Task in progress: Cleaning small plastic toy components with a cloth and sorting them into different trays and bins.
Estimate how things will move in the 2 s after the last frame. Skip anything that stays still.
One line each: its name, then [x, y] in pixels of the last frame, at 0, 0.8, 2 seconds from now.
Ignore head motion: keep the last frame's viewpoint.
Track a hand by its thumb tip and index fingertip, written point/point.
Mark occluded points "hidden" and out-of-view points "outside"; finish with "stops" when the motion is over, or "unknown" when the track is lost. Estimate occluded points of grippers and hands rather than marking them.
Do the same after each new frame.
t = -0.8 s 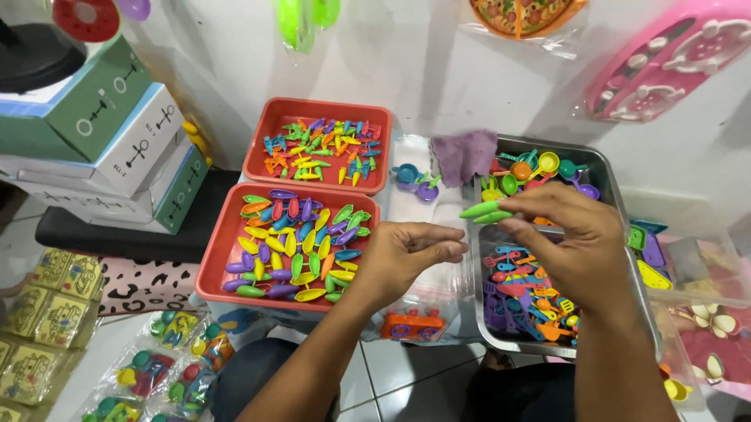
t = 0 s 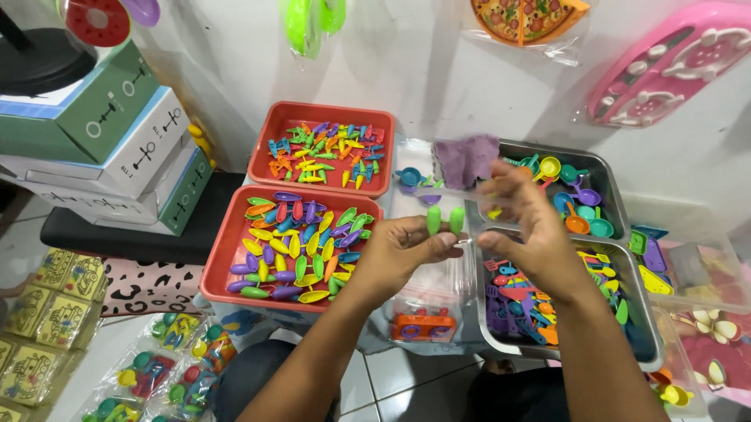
pair of green plastic toy vegetables: [445, 220] [456, 236] [461, 234]
clear plastic bag with orange toy stove: [427, 285] [440, 272] [459, 244]
left hand: [450, 242]/[456, 234] [456, 269]/[460, 257] [454, 270]/[464, 259]
right hand: [476, 238]/[489, 171] [487, 223]/[482, 199] [480, 223]/[474, 215]

